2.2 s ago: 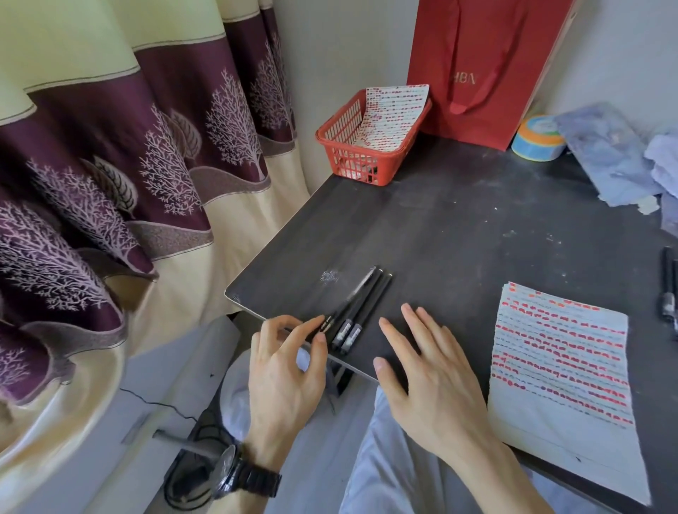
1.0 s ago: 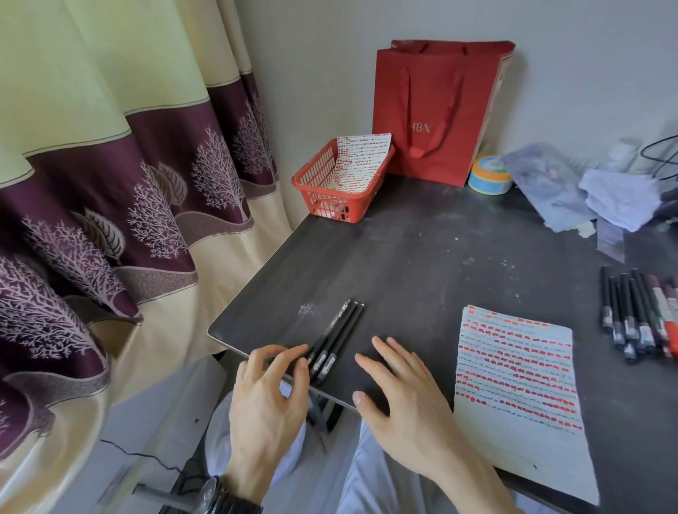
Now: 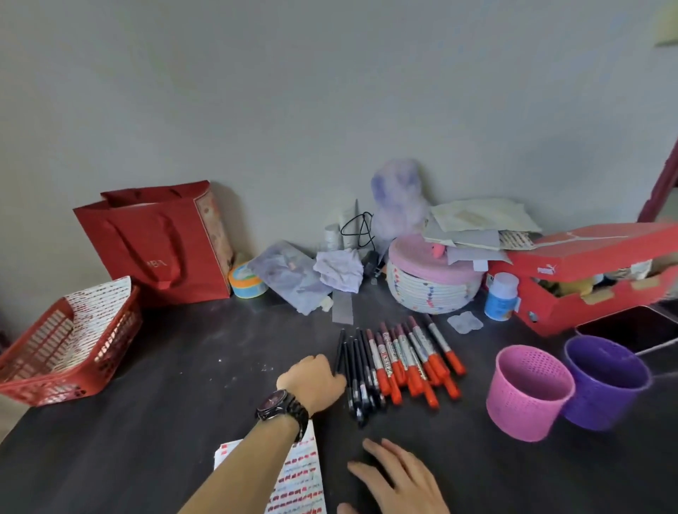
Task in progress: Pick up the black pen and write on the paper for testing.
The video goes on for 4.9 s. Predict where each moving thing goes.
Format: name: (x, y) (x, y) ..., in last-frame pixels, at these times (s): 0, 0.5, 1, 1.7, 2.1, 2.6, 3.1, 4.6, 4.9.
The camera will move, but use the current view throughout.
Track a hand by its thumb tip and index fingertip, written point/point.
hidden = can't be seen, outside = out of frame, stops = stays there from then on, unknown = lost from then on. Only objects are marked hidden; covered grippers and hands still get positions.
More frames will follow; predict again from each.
black pen: (340, 355) (270, 399) (276, 501) outside outside (390, 496) (360, 503) (366, 498) (364, 498)
left hand: (339, 371)/(324, 372) (262, 422)/(262, 455) outside outside outside outside outside/(315, 490) outside/(317, 480) outside/(317, 483)
right hand: outside/(340, 492) (348, 507)/(350, 466) (339, 511)/(346, 468) outside outside (364, 470)/(360, 490) (332, 481)/outside (338, 491)/outside (337, 490)/outside

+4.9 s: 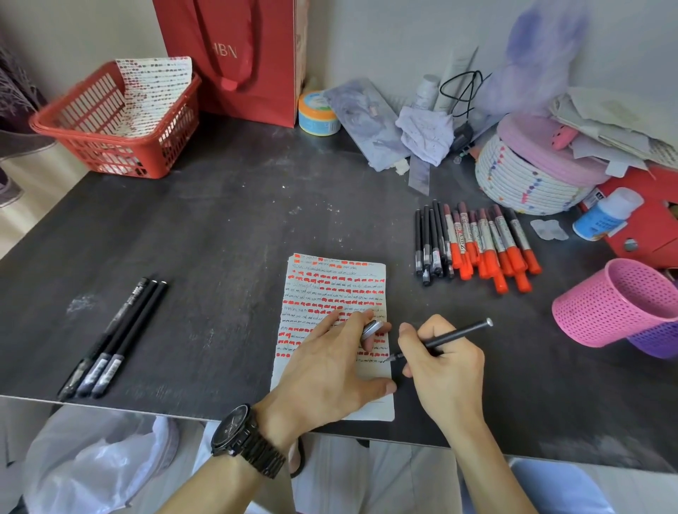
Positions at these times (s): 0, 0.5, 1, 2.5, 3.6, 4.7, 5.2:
black pen: (441, 339) (445, 338) (477, 334) (312, 386) (82, 331) (110, 323) (110, 323)
black pen: (418, 244) (418, 244) (418, 244) (418, 244) (418, 244) (418, 244) (437, 236)
left hand: (400, 383)/(385, 317) (398, 370)/(387, 324) (371, 318)/(382, 302) (282, 393)/(284, 370) (65, 354)/(63, 358) (407, 259)/(403, 250) (438, 255)/(416, 251)
right hand: (403, 328)/(412, 355) (409, 319)/(418, 351) (465, 312)/(450, 322) (291, 378)/(299, 389) (156, 389)/(168, 352) (437, 345)/(446, 318) (445, 324)/(449, 295)

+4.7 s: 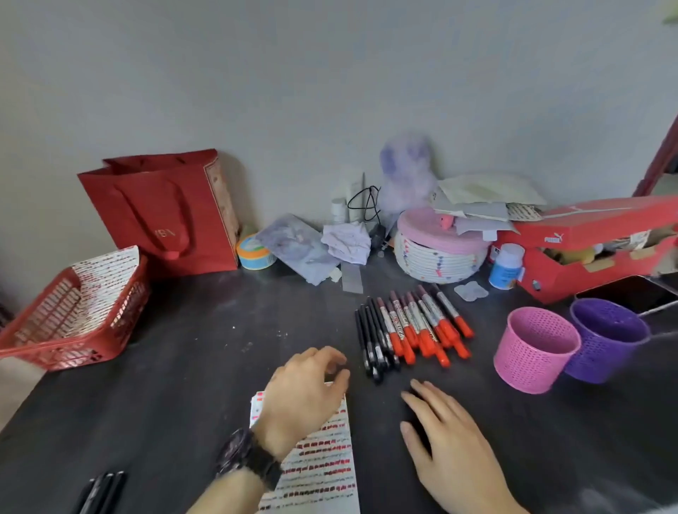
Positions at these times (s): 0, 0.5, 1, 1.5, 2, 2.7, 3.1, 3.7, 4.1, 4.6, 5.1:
black pen: (362, 342) (375, 331) (405, 384) outside (429, 441) (405, 450) (402, 452) (404, 451) (405, 449) (401, 435) (382, 442)
left hand: (347, 368)/(344, 358) (380, 350)/(361, 351) (370, 401)/(388, 405) outside (307, 486)/(282, 489) outside/(325, 450) outside/(323, 453) outside/(321, 453) outside/(324, 451) (287, 460)/(314, 467) (305, 467)/(304, 456)
right hand: (404, 442)/(406, 410) (401, 419)/(401, 386) (418, 408)/(407, 402) outside (398, 416)/(396, 449) (366, 445)/(385, 478) (364, 449)/(383, 479) (366, 449)/(384, 478) (368, 439)/(383, 471) (382, 423)/(377, 433) (366, 436)/(367, 444)

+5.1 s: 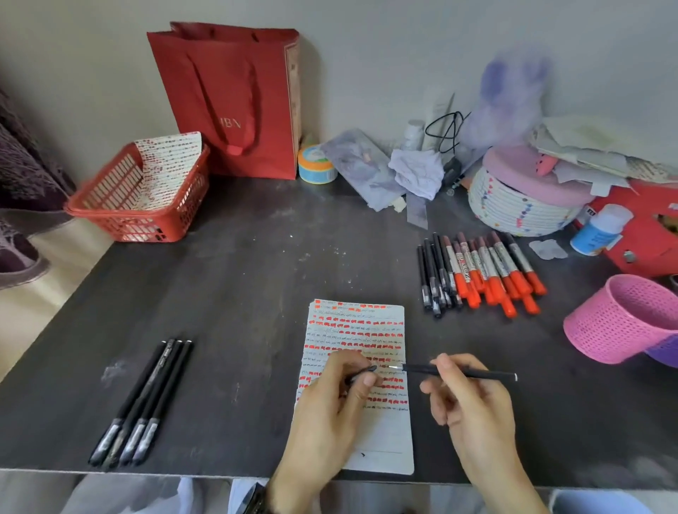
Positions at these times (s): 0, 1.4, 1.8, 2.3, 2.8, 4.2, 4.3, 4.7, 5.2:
black pen: (453, 371) (421, 382) (389, 349) (183, 314) (146, 385) (133, 382) stops
left hand: (372, 376)/(368, 366) (392, 394)/(390, 383) (372, 368)/(372, 357) (150, 351)/(163, 352) (91, 422)/(99, 418) (266, 358)/(272, 333) (309, 347)/(315, 320) (457, 286)/(434, 270) (439, 281)/(419, 289)
right hand: (446, 361)/(432, 369) (417, 375)/(409, 377) (391, 409)/(389, 389) (361, 421)/(361, 375) (183, 457)/(196, 404) (407, 366)/(403, 341) (432, 376)/(434, 349) (436, 384)/(443, 356) (429, 386)/(439, 356)

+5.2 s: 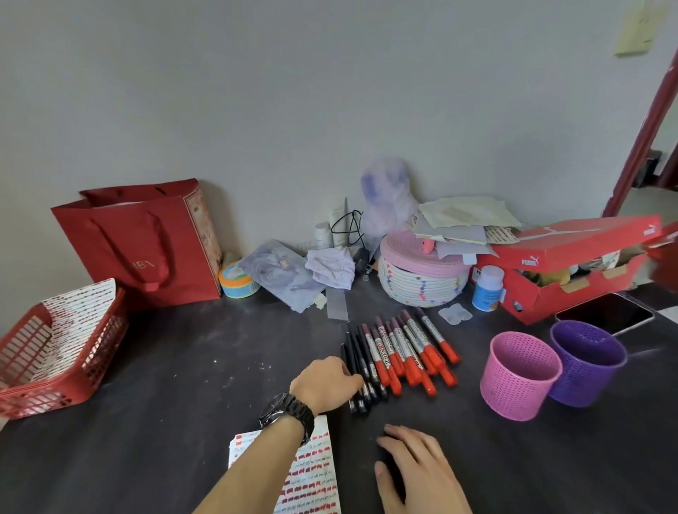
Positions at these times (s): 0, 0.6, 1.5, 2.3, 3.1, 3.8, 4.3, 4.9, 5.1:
black pen: (346, 373) (333, 396) outside outside outside outside outside outside outside
left hand: (359, 374)/(345, 387) (325, 435)/(312, 448) outside outside outside outside stops
right hand: (371, 499)/(371, 461) (376, 449)/(373, 440) outside (269, 506)/outside outside outside outside outside (274, 507)/outside

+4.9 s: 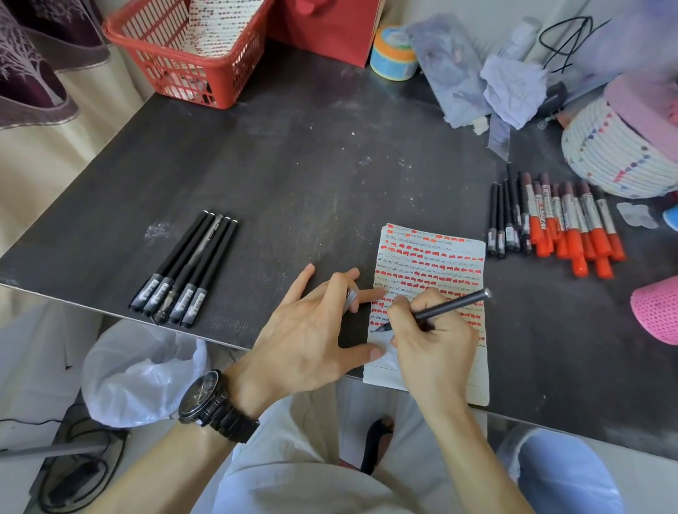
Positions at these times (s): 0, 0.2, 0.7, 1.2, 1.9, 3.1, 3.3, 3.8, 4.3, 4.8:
black pen: (433, 312) (457, 304) (530, 328) (573, 338) (542, 335) (228, 253) (130, 220) (156, 251) (164, 259) hidden
left hand: (379, 350)/(342, 315) (379, 349)/(343, 315) (360, 286)/(350, 301) (442, 306)/(447, 287) (457, 315)/(467, 304) (204, 285)/(208, 275) (122, 257)/(119, 253) (125, 266)/(133, 261) (140, 267)/(146, 264) (221, 291)/(221, 247)
right hand: (397, 297)/(405, 326) (415, 282)/(421, 316) (516, 305)/(504, 313) (606, 329)/(528, 309) (551, 326)/(517, 322) (310, 317)/(315, 294) (257, 315)/(264, 278) (231, 328)/(243, 297) (233, 322)/(243, 293) (232, 336)/(237, 300)

